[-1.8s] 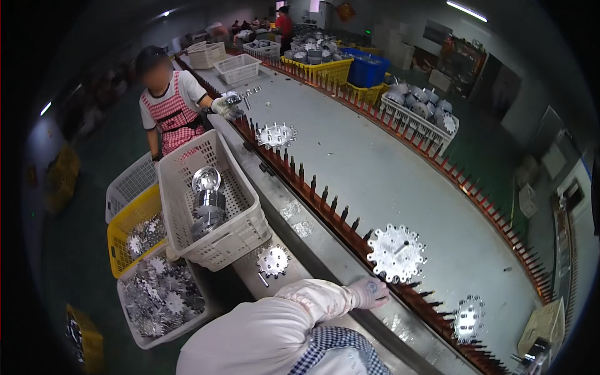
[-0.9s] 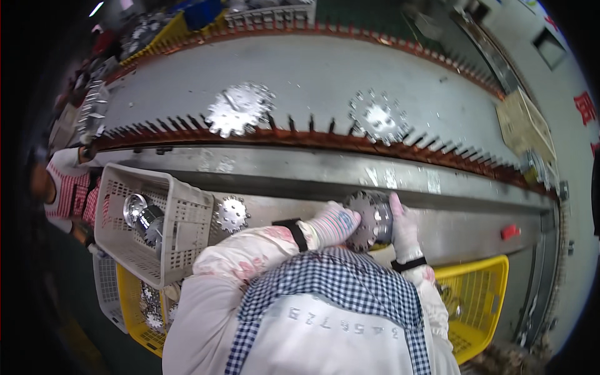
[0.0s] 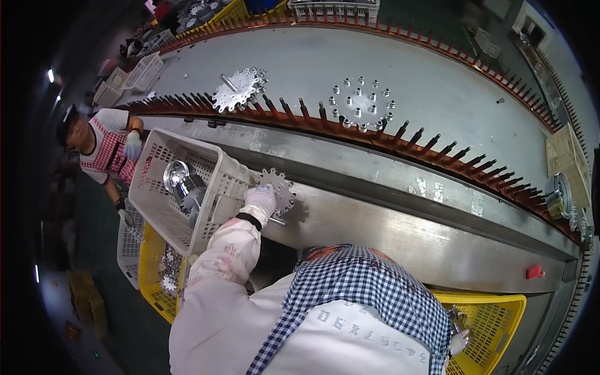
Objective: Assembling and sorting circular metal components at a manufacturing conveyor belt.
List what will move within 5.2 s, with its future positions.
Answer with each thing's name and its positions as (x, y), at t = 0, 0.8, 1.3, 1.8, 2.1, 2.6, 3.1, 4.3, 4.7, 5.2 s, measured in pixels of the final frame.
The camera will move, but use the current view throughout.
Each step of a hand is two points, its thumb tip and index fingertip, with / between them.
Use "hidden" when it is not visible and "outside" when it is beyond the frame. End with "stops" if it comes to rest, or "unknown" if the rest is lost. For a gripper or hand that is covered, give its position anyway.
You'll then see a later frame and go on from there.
toothed metal disc: (276, 191) (259, 331) hidden hidden hidden hidden hidden hidden hidden hidden
ribbed shiny metal ring: (560, 195) (560, 195) (560, 195) (560, 195) (496, 155) (542, 172) hidden hidden hidden hidden
ribbed shiny metal ring: hidden hidden hidden hidden hidden hidden hidden (454, 298) (454, 298) (430, 292)
left hand: (272, 197)/(267, 192) (263, 328)/(258, 323) (296, 251)/(294, 240) (382, 164)/(374, 160) (385, 176)/(376, 174) (385, 183)/(377, 181) (376, 161)/(369, 159) (374, 122)/(367, 118) (379, 114)/(369, 108) (370, 109)/(361, 103)
right hand: (469, 328)/(457, 339) (480, 248)/(477, 252) (457, 296)/(457, 299) (481, 267)/(497, 268) (494, 176)/(513, 163) (567, 177)/(560, 190) (493, 317)/(494, 320) (459, 251)/(463, 250) (464, 246)/(467, 244) (438, 297)/(424, 302)

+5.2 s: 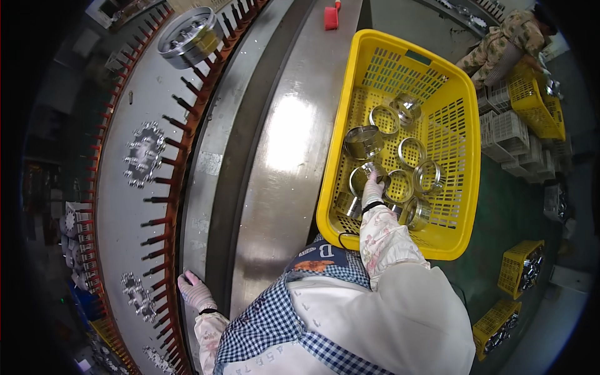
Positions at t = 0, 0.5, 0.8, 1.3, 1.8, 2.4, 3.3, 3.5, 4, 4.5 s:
ribbed shiny metal ring: (367, 180) (380, 148) (371, 110) (356, 103) (396, 187) hidden hidden hidden hidden hidden
ribbed shiny metal ring: (189, 37) (189, 37) (189, 37) (189, 37) (189, 37) (119, 235) (166, 273) (171, 270) (168, 320) (165, 339)
left hand: (187, 270)/(185, 274) (182, 275)/(180, 280) (187, 269)/(185, 273) (193, 257)/(190, 261) (208, 261)/(208, 264) (221, 245)/(220, 250) (231, 237)/(224, 238) (239, 219)/(240, 224) (228, 271)/(214, 274) (168, 323)/(172, 331)
right hand: (374, 168)/(380, 178) (370, 164)/(372, 165) (357, 150)/(357, 137) (354, 146)/(355, 138) (392, 183)/(400, 171) (174, 225)/(165, 210) (157, 247)/(156, 238) (158, 248)/(158, 238) (151, 286)/(137, 279) (244, 143)/(230, 140)

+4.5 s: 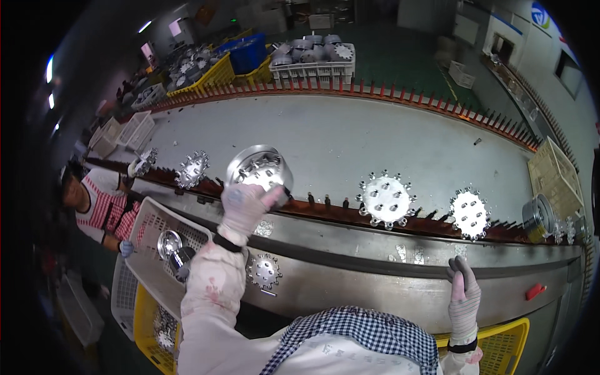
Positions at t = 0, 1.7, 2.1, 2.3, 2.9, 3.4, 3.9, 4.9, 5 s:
ribbed shiny metal ring: (259, 175) (343, 310) (151, 234) (145, 251) (172, 254) stops
ribbed shiny metal ring: (539, 217) (539, 217) (539, 217) (539, 217) (337, 183) (469, 249) hidden hidden hidden
ribbed shiny metal ring: hidden hidden hidden (488, 214) (488, 214) (488, 214) (488, 214) (479, 194) (493, 161)
toothed metal disc: hidden hidden hidden hidden hidden (301, 182) (274, 169) (307, 166) (187, 161)
left hand: (284, 187)/(267, 184) (319, 284)/(322, 291) (133, 242)/(148, 234) (145, 237)/(149, 235) (274, 218)/(277, 211) (265, 201)/(275, 199) (254, 177)/(258, 174) (300, 211)/(305, 189) (301, 223)/(308, 207)
right hand: (461, 273)/(460, 257) (310, 324)/(311, 333) (230, 263)/(235, 266) (273, 209)/(276, 199) (321, 171)/(332, 169) (448, 240)/(446, 250) (470, 312)/(471, 314) (476, 186)/(486, 189) (500, 153)/(504, 169)

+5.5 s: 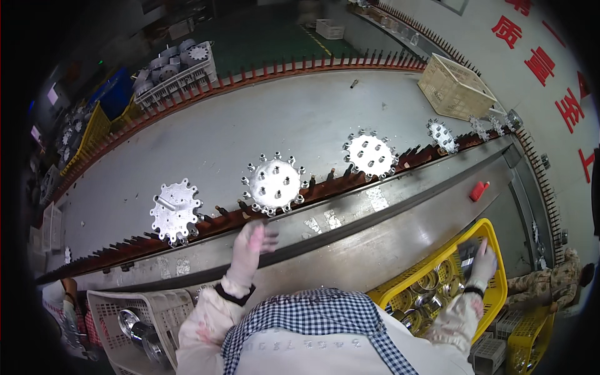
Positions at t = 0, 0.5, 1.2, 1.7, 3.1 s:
toothed metal disc: (275, 184) (230, 203) (251, 194) (228, 194) (228, 194)
toothed metal disc: (442, 136) (442, 136) (442, 136) (442, 136) (293, 214)
left hand: (261, 229)/(265, 223) (217, 225)/(218, 214) (245, 232)/(255, 207) (293, 256)/(291, 247) (291, 209)/(300, 205)
right hand: (485, 237)/(483, 247) (405, 275)/(426, 276) (396, 285)/(415, 286) (404, 273)/(423, 274) (428, 272)/(441, 273)

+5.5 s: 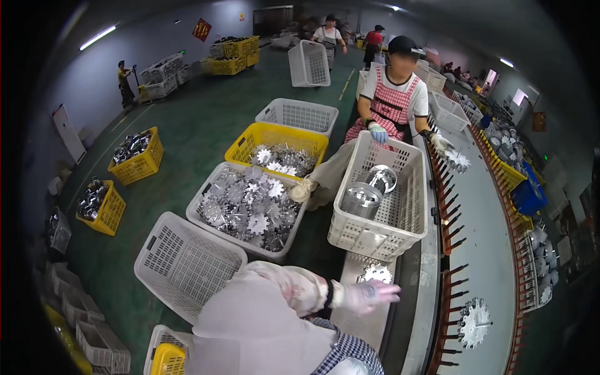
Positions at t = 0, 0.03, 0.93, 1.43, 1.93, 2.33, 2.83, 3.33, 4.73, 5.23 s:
toothed metal disc: hidden hidden (472, 319) (493, 297) (517, 291) (517, 291) (517, 291) (517, 291) (517, 291) hidden
toothed metal disc: hidden hidden hidden hidden outside outside outside (498, 363) outside outside
left hand: (377, 306)/(401, 299) (369, 299)/(391, 291) (377, 281)/(392, 276) (391, 293)/(405, 289) (445, 327)/(449, 324) (446, 335)/(444, 329) (446, 333)/(444, 328) (451, 338)/(448, 332) stops
right hand: outside outside (468, 355)/(483, 337) (473, 311)/(484, 295) (463, 369)/(480, 370) outside unknown

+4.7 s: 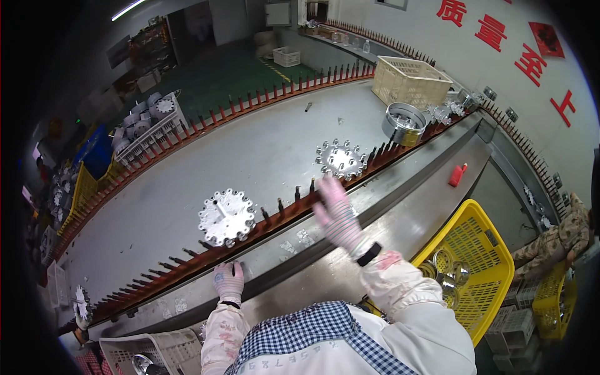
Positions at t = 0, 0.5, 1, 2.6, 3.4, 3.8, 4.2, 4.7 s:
ribbed shiny metal ring: (404, 124) (384, 121) (400, 116) hidden hidden hidden hidden hidden
toothed metal disc: hidden hidden (369, 134) (243, 251) (255, 249) (230, 272) (239, 370) (239, 370)
toothed metal disc: hidden hidden hidden (394, 142) (394, 142) (394, 142) (394, 142) (247, 206)
left hand: (236, 263)/(233, 267) (238, 263)/(235, 271) (237, 257)/(233, 262) (202, 242)/(207, 232) (221, 250)/(229, 205) (210, 270)/(196, 229) (252, 225)/(253, 216) (241, 218)/(244, 210)
right hand: (320, 206)/(321, 181) (388, 141)/(399, 128) (408, 108)/(409, 124) (400, 323)/(404, 315) (392, 335)/(396, 328) stops

